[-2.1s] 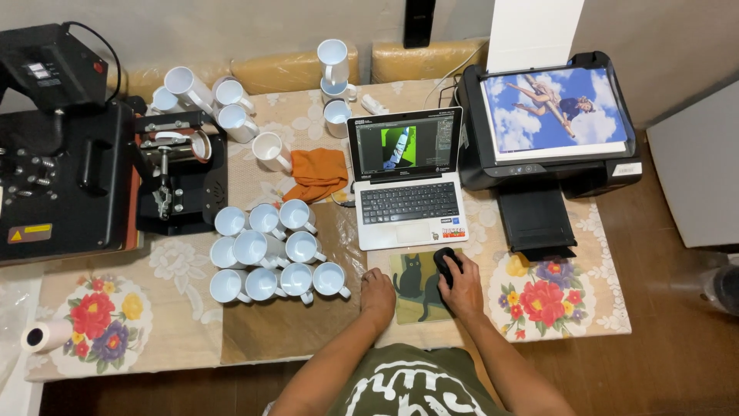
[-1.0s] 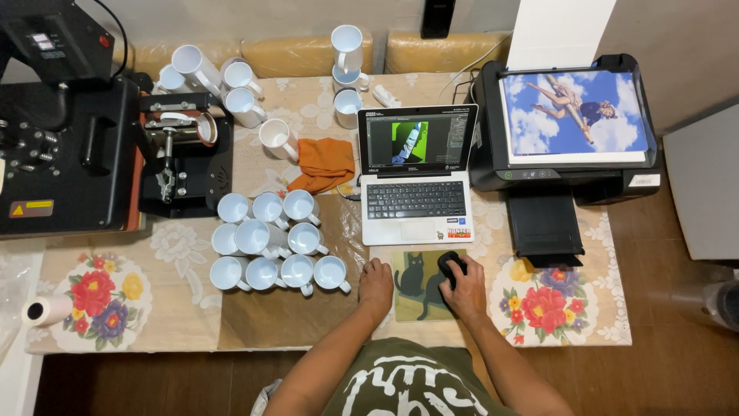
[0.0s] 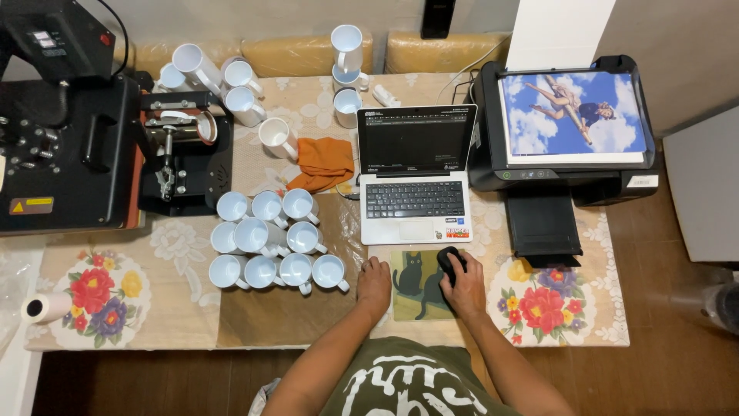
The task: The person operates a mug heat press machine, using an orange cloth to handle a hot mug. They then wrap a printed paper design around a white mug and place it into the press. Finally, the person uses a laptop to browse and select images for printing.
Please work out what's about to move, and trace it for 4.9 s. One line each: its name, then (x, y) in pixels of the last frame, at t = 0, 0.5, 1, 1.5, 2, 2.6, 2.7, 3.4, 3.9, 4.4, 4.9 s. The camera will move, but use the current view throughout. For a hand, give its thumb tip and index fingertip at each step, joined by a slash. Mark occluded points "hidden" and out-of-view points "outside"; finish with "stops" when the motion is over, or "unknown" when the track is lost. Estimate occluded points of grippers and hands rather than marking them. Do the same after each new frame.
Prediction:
left hand: (382, 284)/(379, 273) (381, 284)/(380, 273) (382, 281)/(380, 272) (381, 282)/(380, 273) (382, 280)/(380, 272) (380, 282)/(380, 272) (386, 281)/(378, 264) (380, 233)/(377, 214) (377, 231)/(382, 211) (380, 223)/(383, 203) (384, 227)/(382, 205)
right hand: (447, 273)/(448, 252) (447, 272)/(451, 252) (447, 270)/(451, 252) (448, 270)/(451, 253) (448, 270)/(450, 253) (447, 272)/(451, 253) (446, 274)/(451, 253) (442, 276)/(455, 247) (435, 281)/(444, 257) stops

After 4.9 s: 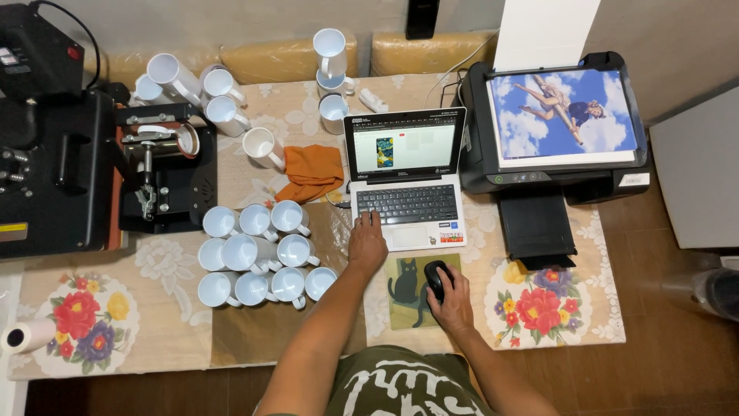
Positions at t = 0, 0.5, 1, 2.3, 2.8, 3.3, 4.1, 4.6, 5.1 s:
left hand: (377, 237)/(374, 214) (373, 245)/(369, 223) (368, 242)/(369, 227) stops

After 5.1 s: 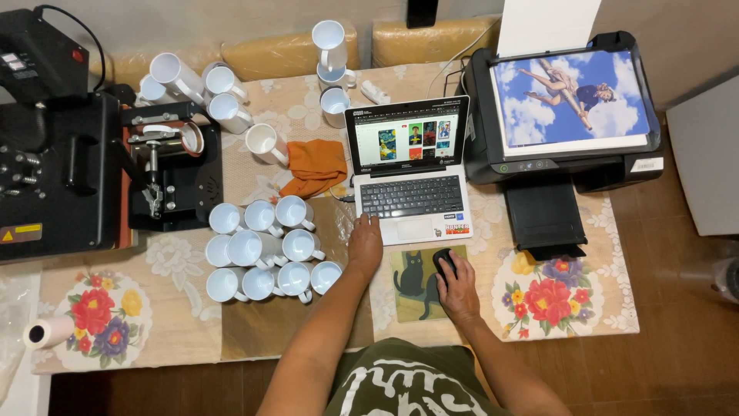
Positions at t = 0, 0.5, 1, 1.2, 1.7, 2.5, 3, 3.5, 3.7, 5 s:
left hand: (373, 233)/(374, 223) (386, 231)/(376, 213) (402, 216)/(379, 201) (404, 211)/(380, 198) (404, 215)/(381, 201) (407, 211)/(380, 200) (405, 214)/(379, 202) (401, 225)/(379, 210) (400, 227)/(378, 211) (405, 227)/(388, 210)
right hand: (437, 273)/(439, 257) (438, 274)/(438, 259) (438, 273)/(438, 258) (438, 273)/(438, 258) (438, 273)/(438, 257) (437, 273)/(438, 258) (439, 272)/(438, 256) (439, 272)/(437, 257) (439, 272)/(437, 257) (430, 259)/(440, 239)

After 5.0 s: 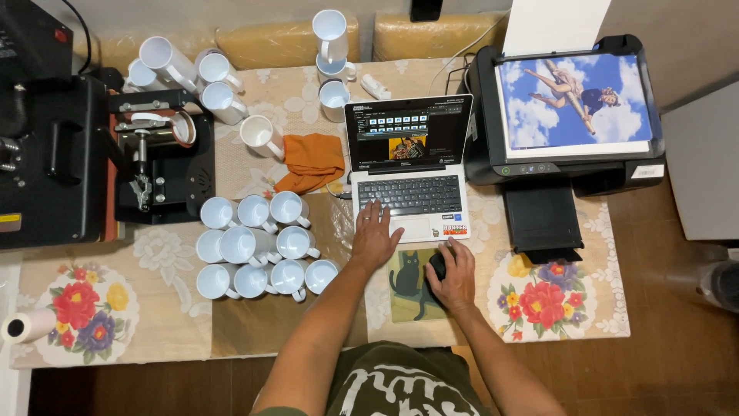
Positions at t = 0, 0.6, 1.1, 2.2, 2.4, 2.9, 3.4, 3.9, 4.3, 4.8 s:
left hand: (403, 229)/(387, 211) (404, 220)/(388, 207) (405, 217)/(389, 202) (405, 216)/(388, 202) (405, 217)/(389, 202) (397, 223)/(380, 207) (403, 214)/(378, 199) (400, 218)/(376, 204) (396, 233)/(375, 217) (375, 235)/(369, 217)
right hand: (427, 262)/(439, 242) (410, 221)/(414, 206) (405, 217)/(407, 201) (411, 215)/(423, 199) (423, 213)/(440, 193) (442, 222)/(457, 203) (435, 276)/(454, 257) (432, 278)/(448, 256) (432, 276)/(442, 258) (434, 279)/(441, 260)

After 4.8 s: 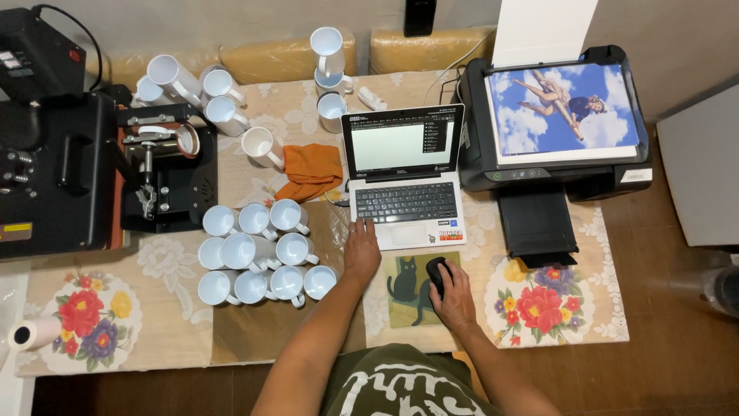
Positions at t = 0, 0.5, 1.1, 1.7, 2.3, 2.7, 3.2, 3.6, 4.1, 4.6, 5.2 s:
left hand: (373, 239)/(367, 221) (373, 239)/(372, 216) (390, 227)/(373, 207) (397, 222)/(376, 204) (384, 240)/(373, 219) (377, 244)/(368, 223) (385, 241)/(369, 218) (393, 213)/(372, 195) (387, 228)/(376, 210) (372, 241)/(375, 220) (374, 241)/(372, 221)

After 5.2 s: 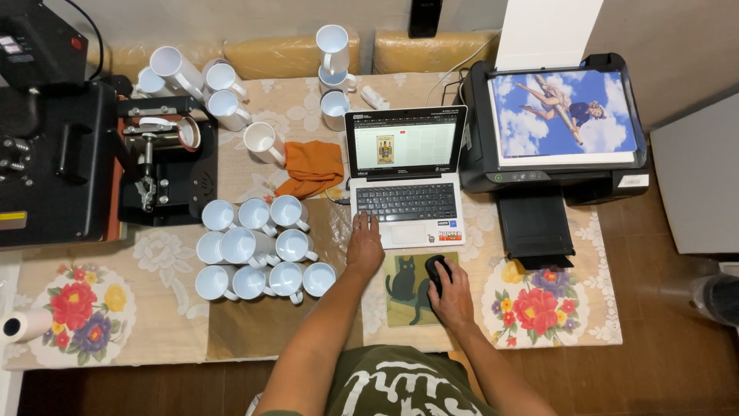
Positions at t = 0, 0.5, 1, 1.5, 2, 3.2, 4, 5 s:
left hand: (375, 240)/(373, 219) (377, 238)/(370, 218) (379, 239)/(369, 219) (379, 239)/(369, 219) (378, 240)/(369, 219) (397, 220)/(381, 202) (401, 216)/(378, 203) (395, 226)/(377, 211)

